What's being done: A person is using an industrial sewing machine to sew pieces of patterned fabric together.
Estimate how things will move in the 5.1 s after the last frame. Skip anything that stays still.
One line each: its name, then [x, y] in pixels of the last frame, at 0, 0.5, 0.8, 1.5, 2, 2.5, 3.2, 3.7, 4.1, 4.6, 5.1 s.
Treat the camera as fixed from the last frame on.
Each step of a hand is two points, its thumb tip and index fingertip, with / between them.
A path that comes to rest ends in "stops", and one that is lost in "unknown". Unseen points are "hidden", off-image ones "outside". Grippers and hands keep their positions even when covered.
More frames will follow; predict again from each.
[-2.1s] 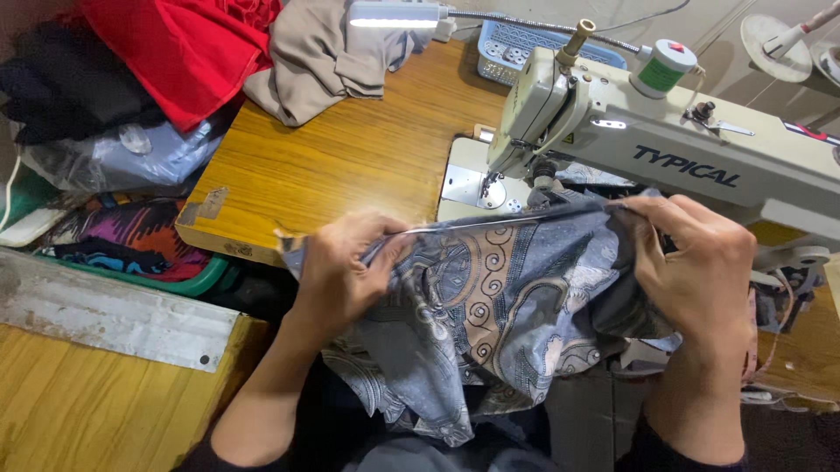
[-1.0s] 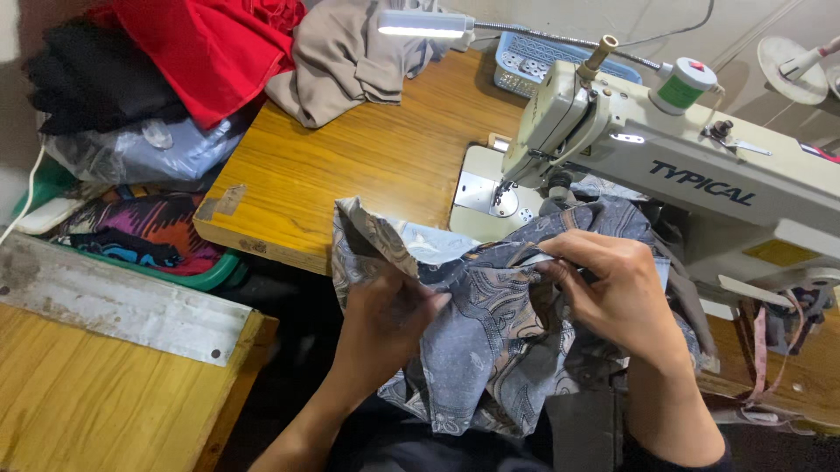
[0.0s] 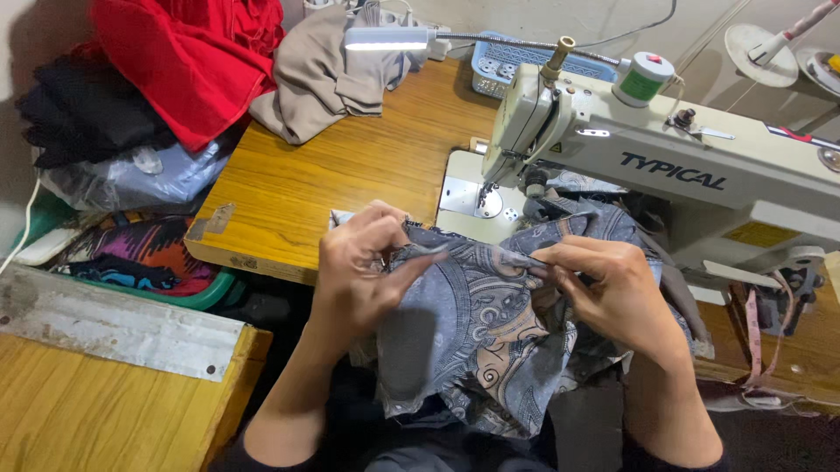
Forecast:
left hand: [442, 255]/[412, 261] [434, 268]/[401, 265] [432, 263]/[389, 221] [315, 223]/[313, 213] [482, 316]/[484, 318] [472, 330]/[477, 300] [429, 261]/[414, 231] [463, 265]/[453, 249] [434, 255]/[393, 193] [498, 246]/[493, 260] [472, 214]/[476, 237]
right hand: [552, 268]/[531, 271] [558, 262]/[537, 259] [549, 262]/[533, 263] [572, 280]/[583, 255] [600, 258]/[596, 262] [581, 294]/[569, 294] [478, 352]/[482, 326] [547, 305]/[553, 280] [576, 264]/[562, 251] [554, 258]/[512, 243] [543, 383]/[570, 392]

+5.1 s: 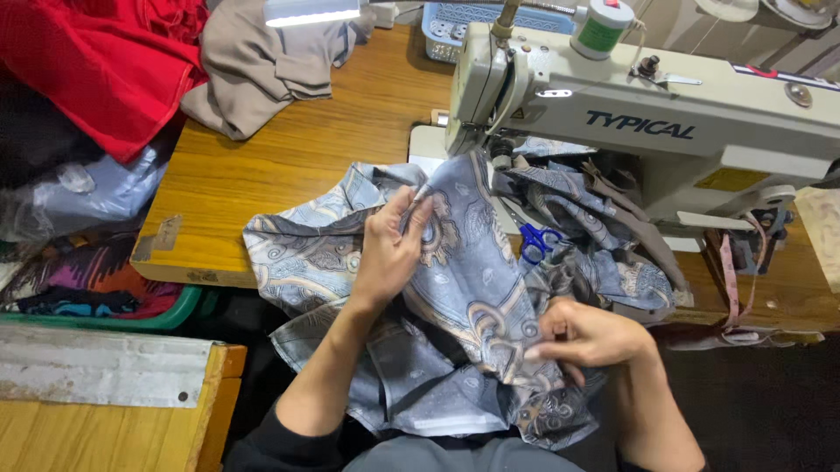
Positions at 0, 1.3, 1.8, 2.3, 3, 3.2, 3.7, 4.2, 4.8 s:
left hand: [434, 194]/[442, 218] [384, 240]/[374, 224] [438, 255]/[445, 208] [428, 238]/[405, 198] [315, 214]/[305, 228] [447, 244]/[424, 262] [469, 274]/[451, 270] [438, 252]/[435, 249] [303, 222]/[299, 228]
right hand: [528, 356]/[555, 362] [546, 246]/[542, 229] [639, 249]/[619, 234] [657, 217]/[663, 218] [658, 228]/[662, 236] [536, 253]/[528, 233] [489, 260]/[479, 236] [515, 231]/[496, 210] [598, 222]/[591, 246]

